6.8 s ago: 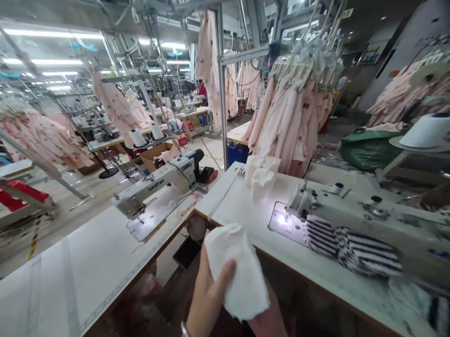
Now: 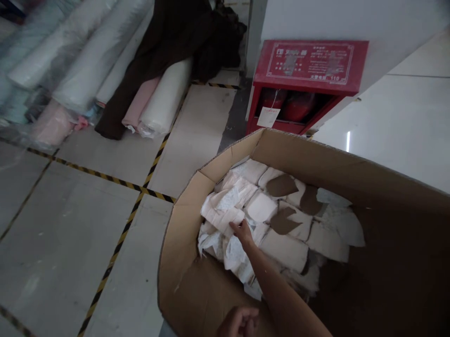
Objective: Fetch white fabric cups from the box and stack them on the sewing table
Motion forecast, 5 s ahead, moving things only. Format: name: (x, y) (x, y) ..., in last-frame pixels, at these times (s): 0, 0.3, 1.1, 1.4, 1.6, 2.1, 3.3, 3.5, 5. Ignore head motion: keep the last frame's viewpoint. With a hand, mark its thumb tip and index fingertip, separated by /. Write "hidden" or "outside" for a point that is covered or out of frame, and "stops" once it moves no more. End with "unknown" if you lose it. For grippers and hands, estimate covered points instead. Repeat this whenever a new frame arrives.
stack of white fabric cups: (262, 207) (262, 207) (262, 207) (261, 203) (259, 203) (266, 210) (289, 269) (295, 273) hidden
right hand: (233, 219)/(234, 219) (235, 220)/(234, 219) (270, 209)/(270, 209) (267, 205)/(267, 206) (264, 203)/(263, 205) (270, 208)/(268, 208) (294, 267)/(291, 264) (298, 270)/(296, 267) outside

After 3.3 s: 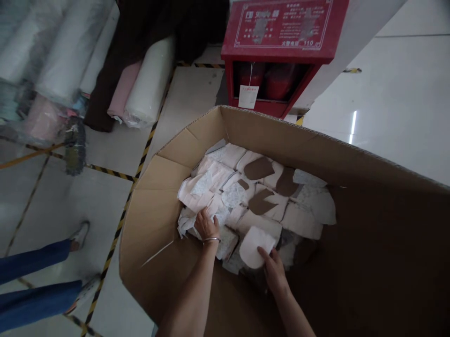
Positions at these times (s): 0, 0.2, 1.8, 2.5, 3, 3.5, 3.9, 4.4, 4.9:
stack of white fabric cups: (256, 247) (261, 250) outside hidden hidden hidden hidden hidden hidden
small stack of white fabric cups: hidden hidden (304, 332) outside hidden hidden hidden hidden hidden
left hand: (213, 216)/(207, 208) (216, 215)/(211, 209) outside/(284, 307) unknown
right hand: (262, 245)/(261, 243) (266, 248)/(265, 245) outside unknown

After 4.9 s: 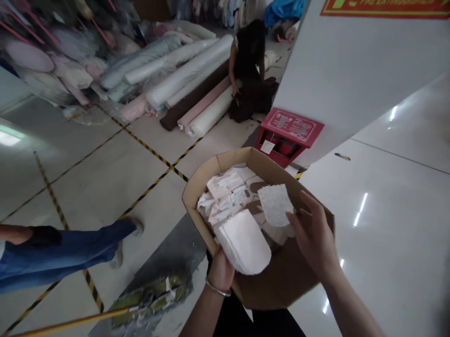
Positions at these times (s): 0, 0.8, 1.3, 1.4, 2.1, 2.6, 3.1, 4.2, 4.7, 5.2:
stack of white fabric cups: (243, 242) (275, 251) (296, 261) (298, 261) (299, 265) (302, 264) (306, 265) (315, 258) (326, 262) (329, 262)
patterned paper sheet: (276, 204) (307, 221) (307, 221) (307, 221) (307, 221) (307, 221) (307, 221) hidden hidden hidden
left hand: (232, 240)/(236, 235) (267, 259)/(258, 233) (285, 274)/(272, 240) (287, 276)/(271, 241) (293, 284)/(274, 245) (299, 287)/(283, 251) (302, 285)/(286, 246) (310, 275)/(294, 242) (323, 283)/(298, 240) (325, 283)/(295, 238)
right hand: (289, 216)/(298, 199) (305, 273)/(302, 272) (329, 295)/(328, 279) (331, 294)/(329, 281) (331, 300)/(328, 289) (339, 296)/(334, 295) (349, 292)/(345, 293) (349, 285)/(348, 280) (348, 291)/(354, 282) (350, 293)/(357, 278)

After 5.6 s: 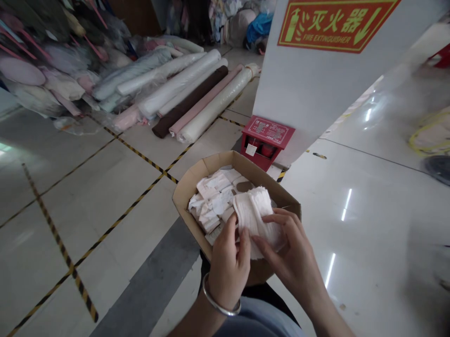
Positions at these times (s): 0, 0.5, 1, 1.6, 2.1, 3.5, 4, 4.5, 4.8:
stack of white fabric cups: (255, 218) (255, 213) (255, 213) (253, 214) (248, 214) hidden (210, 219) outside hidden
left hand: (248, 229)/(243, 211) (249, 226)/(243, 207) (247, 224)/(244, 207) (247, 226)/(241, 208) (242, 217)/(237, 207) unknown
right hand: (259, 235)/(265, 222) (261, 227)/(265, 217) (264, 225)/(266, 217) (258, 227)/(262, 217) (256, 221)/(260, 214) unknown

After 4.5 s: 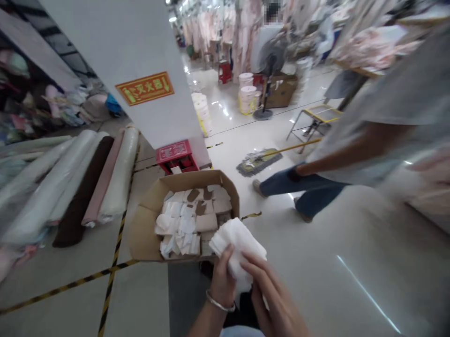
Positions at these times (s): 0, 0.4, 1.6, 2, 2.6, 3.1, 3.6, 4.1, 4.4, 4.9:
stack of white fabric cups: (238, 248) outside hidden hidden hidden hidden hidden hidden hidden hidden
left hand: (244, 248)/(247, 241) outside unknown
right hand: (254, 286)/(240, 265) outside unknown

